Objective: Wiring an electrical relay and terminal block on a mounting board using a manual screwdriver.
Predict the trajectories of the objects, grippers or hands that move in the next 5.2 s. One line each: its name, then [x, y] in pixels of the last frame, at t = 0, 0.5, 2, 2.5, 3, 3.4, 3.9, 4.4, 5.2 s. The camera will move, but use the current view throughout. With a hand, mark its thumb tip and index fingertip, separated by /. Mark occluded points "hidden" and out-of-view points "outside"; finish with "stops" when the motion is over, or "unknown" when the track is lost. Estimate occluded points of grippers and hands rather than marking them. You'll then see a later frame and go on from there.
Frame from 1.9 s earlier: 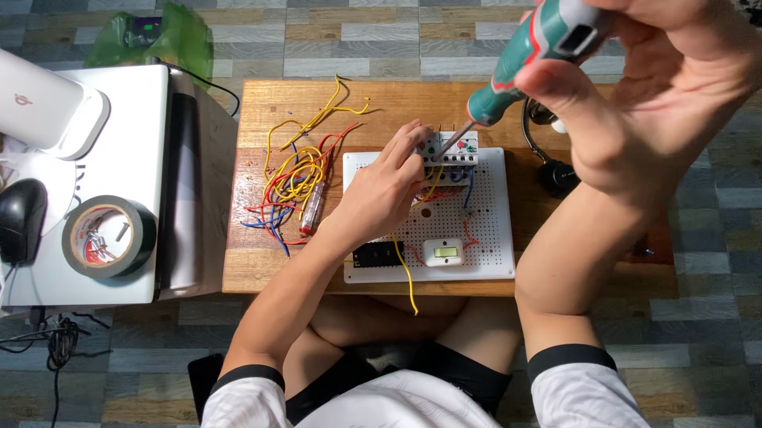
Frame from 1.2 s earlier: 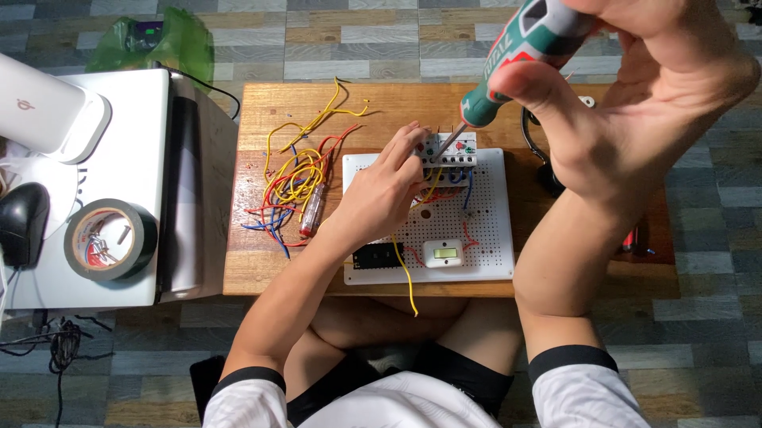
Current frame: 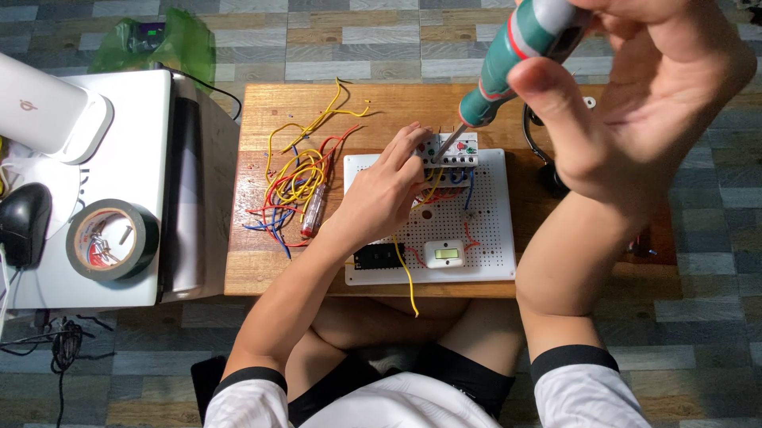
green and grey screwdriver: [502, 69] [511, 68] [507, 92] [508, 95] [497, 92] [510, 79] [511, 75] [503, 94] [497, 96]
right hand: [522, 63]/[570, 14] [494, 57]/[590, 8] [533, 93]/[571, 32] [536, 109]/[584, 37] [537, 98]/[535, 4] [492, 68]/[548, 18] [504, 62]/[584, 8] [516, 112]/[573, 30] [473, 124]/[535, 24]

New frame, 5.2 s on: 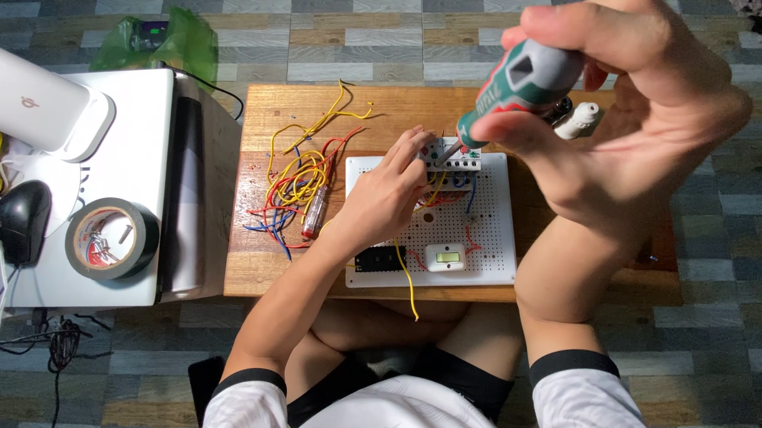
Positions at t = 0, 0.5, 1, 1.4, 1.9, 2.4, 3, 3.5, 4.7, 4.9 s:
green and grey screwdriver: [500, 100] [500, 96] [498, 84] [512, 83] [500, 82] [496, 87] [497, 81] [489, 95] [491, 82] [498, 77]
right hand: [476, 127]/[539, 28] [534, 96]/[550, 33] [542, 83]/[552, 14] [496, 93]/[594, 25] [502, 74]/[571, 16] [533, 81]/[539, 11] [512, 81]/[560, 15] [535, 98]/[542, 18] [523, 79]/[546, 16] [495, 70]/[549, 11]

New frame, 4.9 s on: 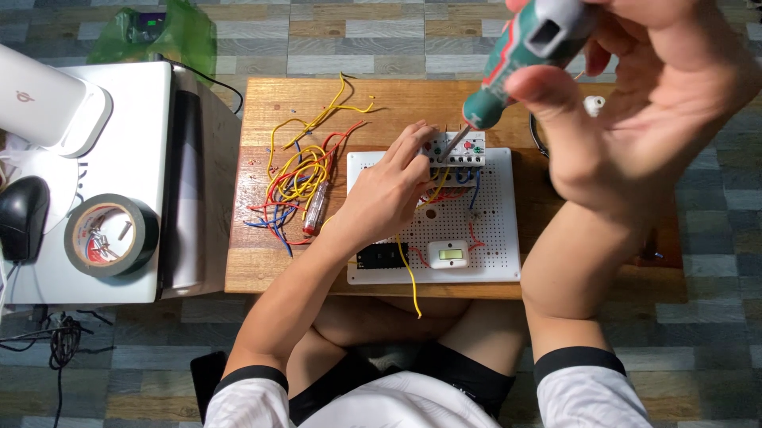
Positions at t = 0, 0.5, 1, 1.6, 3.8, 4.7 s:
green and grey screwdriver: [507, 71] [506, 85] [504, 69] [490, 72] [491, 77] [496, 72]
right hand: [504, 64]/[562, 1] [536, 81]/outside [546, 53]/[560, 8] [522, 60]/[546, 13] [507, 82]/outside [499, 77]/[565, 4]

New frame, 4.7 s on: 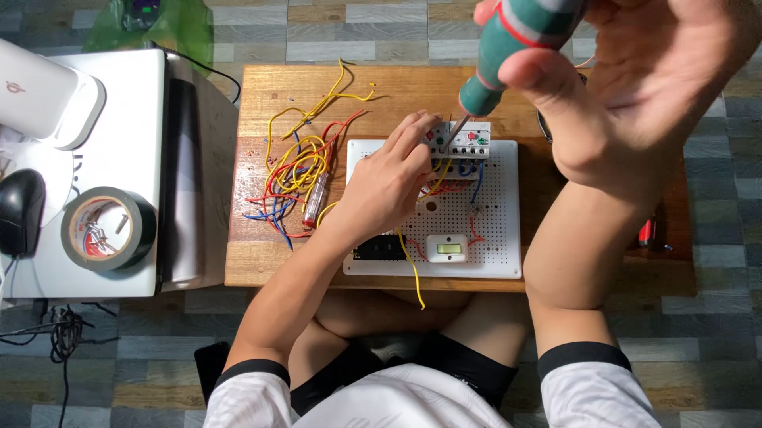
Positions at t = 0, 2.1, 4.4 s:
green and grey screwdriver: [500, 59] [500, 65] [503, 84]
right hand: [504, 64]/outside [527, 48]/outside [554, 97]/[599, 5]

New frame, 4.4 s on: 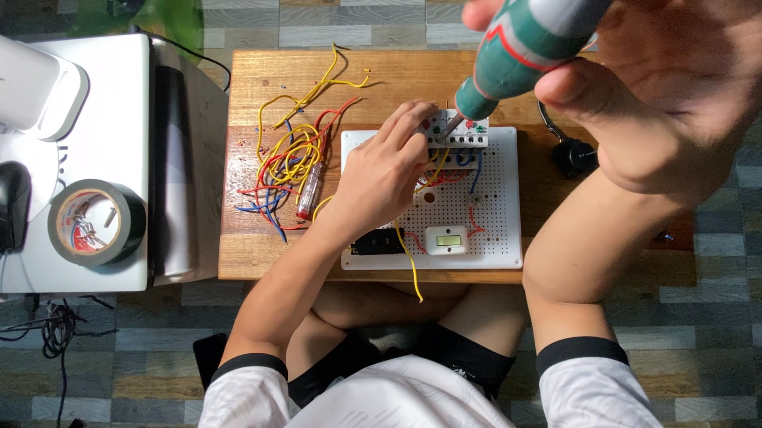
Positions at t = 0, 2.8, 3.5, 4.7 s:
green and grey screwdriver: [500, 69] [650, 286] [401, 310] [390, 245]
yellow wire with free end: [401, 240] [401, 240] hidden [425, 223]
left hand: [416, 161]/[414, 158] [349, 241]/[339, 244] [408, 320]/[378, 248] [424, 257]/[386, 232]
right hand: [556, 83]/outside [744, 245]/[711, 208] [399, 389]/[384, 293] [440, 263]/[417, 260]

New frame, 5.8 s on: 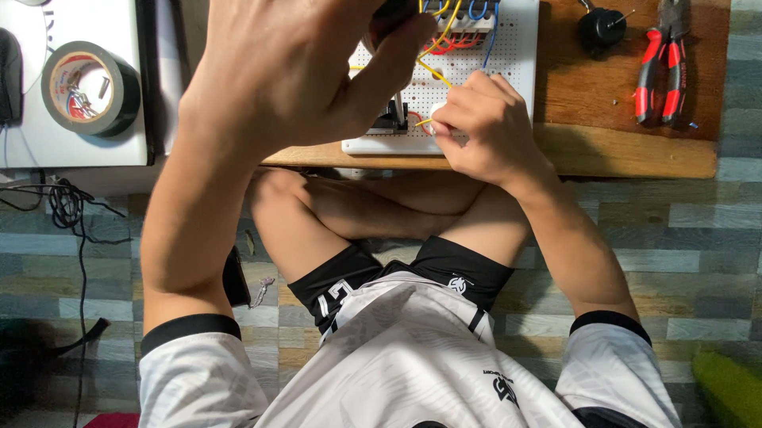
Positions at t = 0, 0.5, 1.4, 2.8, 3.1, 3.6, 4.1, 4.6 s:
green and grey screwdriver: [392, 40] [385, 35] [324, 88] hidden hidden [384, 19] [322, 74] hidden
yellow wire with free end: [441, 77] [422, 116] [426, 58] [426, 60] [428, 65] stops
right hand: [443, 119]/[446, 128] [434, 121]/[441, 129] [431, 111]/[436, 122] [431, 109]/[436, 120] [431, 111]/[435, 117] stops

